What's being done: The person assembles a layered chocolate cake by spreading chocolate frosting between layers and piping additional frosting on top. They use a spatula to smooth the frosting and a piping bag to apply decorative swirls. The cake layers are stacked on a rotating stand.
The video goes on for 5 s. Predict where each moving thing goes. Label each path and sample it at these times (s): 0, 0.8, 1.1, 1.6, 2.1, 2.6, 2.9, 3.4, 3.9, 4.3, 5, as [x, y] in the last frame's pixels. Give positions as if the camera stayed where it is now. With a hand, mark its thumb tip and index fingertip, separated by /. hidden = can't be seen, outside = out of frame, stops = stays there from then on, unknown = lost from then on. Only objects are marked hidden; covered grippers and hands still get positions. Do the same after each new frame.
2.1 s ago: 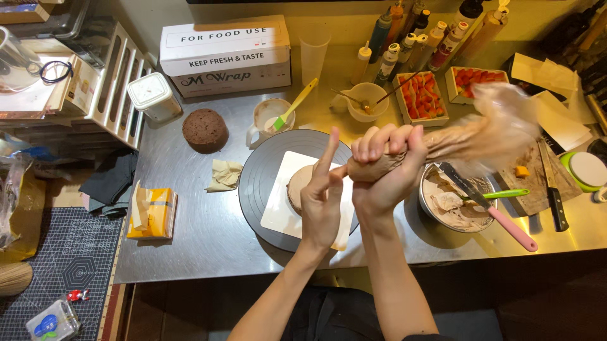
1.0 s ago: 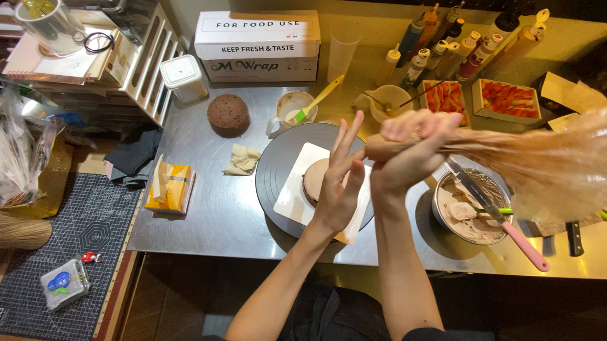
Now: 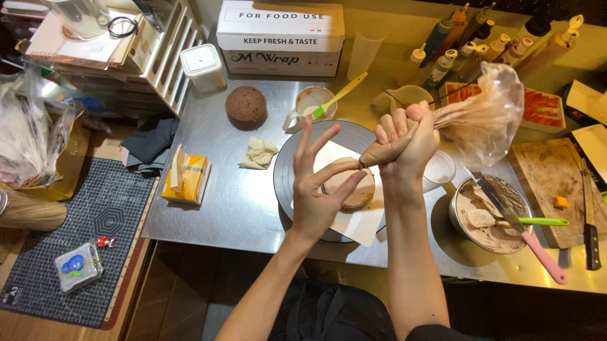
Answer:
clear piping bag of chocolate frosting: [422, 125] [426, 134] [417, 124] [394, 101] [373, 129] [421, 157] [414, 167] [413, 177] [409, 173] [402, 160] [377, 130]
crumpled paper tissue: [258, 153] [271, 155] [268, 154] [253, 163] stops
square white cake board: [344, 192] [344, 192] [344, 192] [344, 192] [344, 192] [344, 192] [342, 182] [339, 184] [327, 181] stops
round chocolate-frosted cake: [348, 185] [348, 185] [348, 185] [348, 185] [348, 185] [348, 185] [346, 175] [342, 176] [333, 175] [329, 177] [330, 179]
left hand: [363, 179]/[360, 170] [268, 161]/[266, 156] [265, 161]/[264, 155] [459, 75]/[442, 91] [388, 44]/[378, 48] [400, 85]/[403, 83] [320, 181]/[309, 164] [312, 183]/[304, 169] [302, 193]/[295, 180] [294, 184]/[289, 172] [290, 181]/[287, 171]
right hand: [427, 101]/[415, 120] [429, 102]/[413, 122] [420, 92]/[386, 111] [395, 62]/[389, 110] [384, 120]/[349, 139] [411, 127]/[400, 138] [417, 141]/[402, 166] [417, 153]/[399, 174] [410, 149]/[393, 172] [404, 137]/[390, 161] [368, 104]/[364, 133]

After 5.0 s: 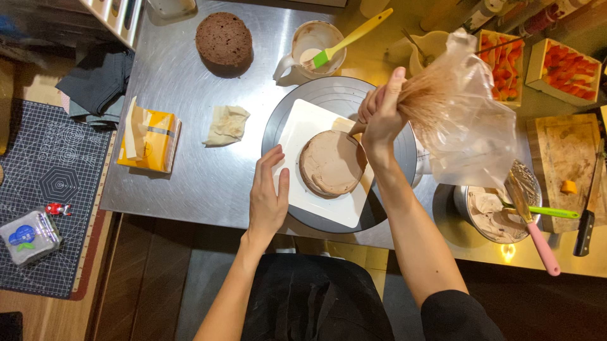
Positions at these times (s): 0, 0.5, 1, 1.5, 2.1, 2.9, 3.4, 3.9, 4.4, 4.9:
clear piping bag of chocolate frosting: [398, 102] [367, 101] [359, 127] [383, 158] [223, 162] [247, 139] stops
round gray cake turntable: [339, 154] [338, 156] [338, 156] [337, 157] [352, 159] [352, 159] [361, 163] [361, 162] stops
square white cake board: [326, 163] [326, 164] [328, 163] [327, 167] [340, 169] [340, 169] [350, 176] [355, 177] [350, 171] [342, 161]
round chocolate-frosted cake: [333, 163] [329, 168] [333, 166] [332, 166] [349, 166] [349, 166] [358, 171] [364, 173] [358, 167] [348, 158]
metal icing spatula with pink handle: [528, 220] [528, 220] [528, 220] [528, 220] [528, 220] outside [454, 204] [433, 212] [437, 192] [440, 201]
left hand: [285, 171]/[281, 154] [283, 173]/[280, 156] [283, 176]/[281, 156] [278, 183]/[276, 165] [209, 157]/[233, 147] [281, 188]/[274, 181] [338, 232]/[329, 222] [347, 254]/[342, 232] [325, 228]/[317, 213] [318, 212]/[311, 194]
right hand: [402, 74]/[387, 112] [353, 74]/[346, 112] [336, 103]/[331, 138] [366, 135]/[353, 156] [240, 226]/[224, 194] [589, 248]/[602, 238] [466, 237]/[470, 212] [437, 237]/[437, 212] [449, 216]/[447, 195] [455, 224]/[451, 202]

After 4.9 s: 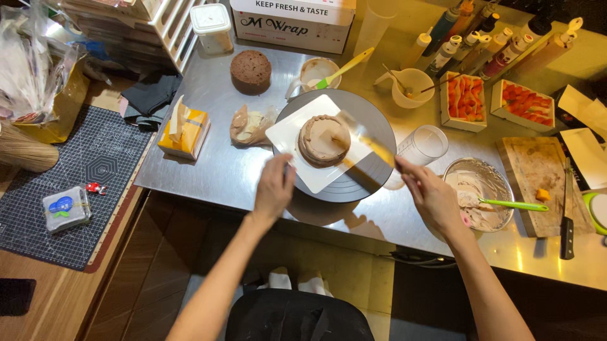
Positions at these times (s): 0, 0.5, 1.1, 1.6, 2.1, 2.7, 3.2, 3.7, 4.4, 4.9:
square white cake board: [320, 144] [318, 132] [330, 128] [342, 130] [347, 135] [350, 149] [344, 155] [333, 158] [336, 153] [349, 149]
round chocolate-frosted cake: [324, 140] [320, 131] [330, 127] [340, 126] [346, 129] [352, 140] [349, 147] [339, 151] [341, 147] [352, 141]
metal icing spatula with pink handle: [394, 168] [382, 164] [391, 160] [398, 159] [404, 158] [410, 167] [412, 164] [397, 163] [404, 180] [393, 190]
left hand: [296, 170]/[292, 158] [294, 177]/[290, 168] [294, 148]/[288, 135] [316, 174]/[311, 162] [329, 174]/[325, 163] [318, 166]/[315, 156] [326, 186]/[323, 182] [299, 168]/[297, 162] [305, 171]/[301, 159] [332, 190]/[330, 187]
right hand: [403, 179]/[398, 160] [391, 178]/[384, 160] [399, 175]/[391, 159] [403, 174]/[399, 157] [407, 169]/[404, 154] [416, 179]/[411, 164] [416, 178]/[410, 161] [407, 178]/[400, 161] [406, 192]/[403, 173] [396, 206]/[396, 185]

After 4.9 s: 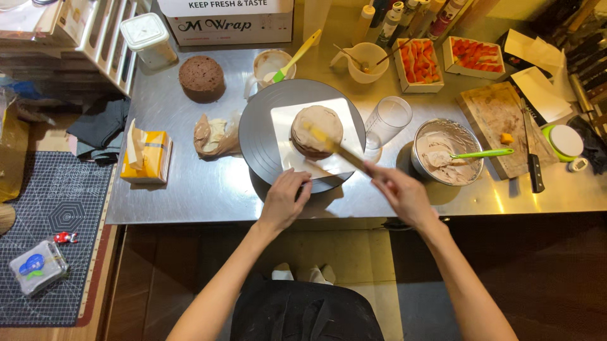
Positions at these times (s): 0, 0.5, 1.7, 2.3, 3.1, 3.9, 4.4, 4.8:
square white cake board: [316, 139] [314, 124] [289, 138] [306, 146] [309, 138] stops
round chocolate-frosted cake: [317, 131] [311, 118] [293, 133] [310, 138] [306, 131] stops
metal icing spatula with pink handle: [368, 170] [369, 162] [356, 171] [366, 178] [474, 154] [461, 158] stops
round chocolate sponge layer: [200, 76] [200, 76] [200, 76] [200, 76] [200, 76] [200, 76] [196, 89] [197, 85]
left hand: [308, 184]/[305, 181] [283, 158]/[279, 147] [283, 184]/[282, 177] [298, 195]/[296, 192] [327, 187]/[325, 182] [298, 177]/[294, 172] [191, 85]/[168, 81] [196, 78]/[173, 73]
right hand: [373, 184]/[369, 164] [372, 174]/[368, 156] [357, 181]/[354, 163] [364, 190]/[363, 173] [471, 165]/[471, 167] [464, 155]/[466, 152] [321, 71]/[320, 64] [357, 114]/[359, 108]

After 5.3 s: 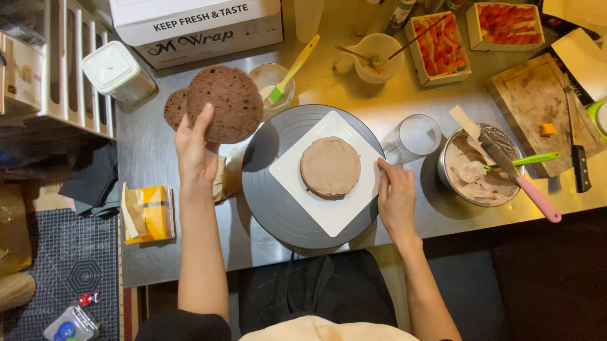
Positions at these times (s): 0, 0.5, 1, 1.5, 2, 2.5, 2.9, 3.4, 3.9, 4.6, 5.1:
square white cake board: [330, 172] [329, 184] stops
round chocolate-frosted cake: [330, 167] [329, 176] [325, 177] [321, 177] [327, 179] stops
round chocolate sponge layer: [224, 104] [256, 145] [265, 148] [263, 152] [269, 158] [365, 112] [358, 117] [332, 144] [336, 157] [326, 172] [325, 175]
left hand: [208, 110]/[202, 97] [241, 153]/[240, 140] [254, 159]/[247, 143] [249, 162]/[248, 145] [259, 165]/[248, 147] [329, 104]/[326, 90] [336, 114]/[324, 90] [320, 169]/[315, 151] [313, 158]/[303, 141] [308, 171]/[296, 158] [313, 191]/[287, 147]
right hand: [382, 175]/[380, 161] [362, 197]/[371, 174] [311, 211]/[371, 169] [308, 209]/[370, 166] [341, 211]/[395, 166] [392, 112]/[387, 93] [401, 112]/[388, 98] [362, 155]/[366, 137] [362, 155]/[364, 143] [351, 170]/[357, 158] [357, 181]/[360, 168]

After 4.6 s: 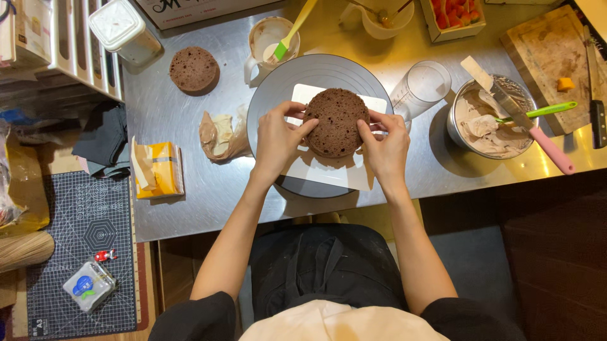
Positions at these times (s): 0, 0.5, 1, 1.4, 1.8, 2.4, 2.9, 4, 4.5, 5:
left hand: [317, 121]/[306, 109] [322, 140]/[297, 95] [333, 164]/[311, 88] [333, 163]/[310, 84] [334, 161]/[315, 85] [330, 166]/[332, 129] [312, 117]/[306, 96] [318, 145]/[312, 111] [258, 92]/[255, 79] [274, 81]/[268, 78]
right hand: [360, 122]/[367, 111] [367, 130]/[371, 116] [367, 136]/[368, 121] [367, 137]/[368, 123] [356, 140]/[363, 127] [358, 155]/[356, 131] [358, 102]/[359, 88] [347, 123]/[346, 103] [339, 140]/[337, 110] [406, 62]/[395, 51]

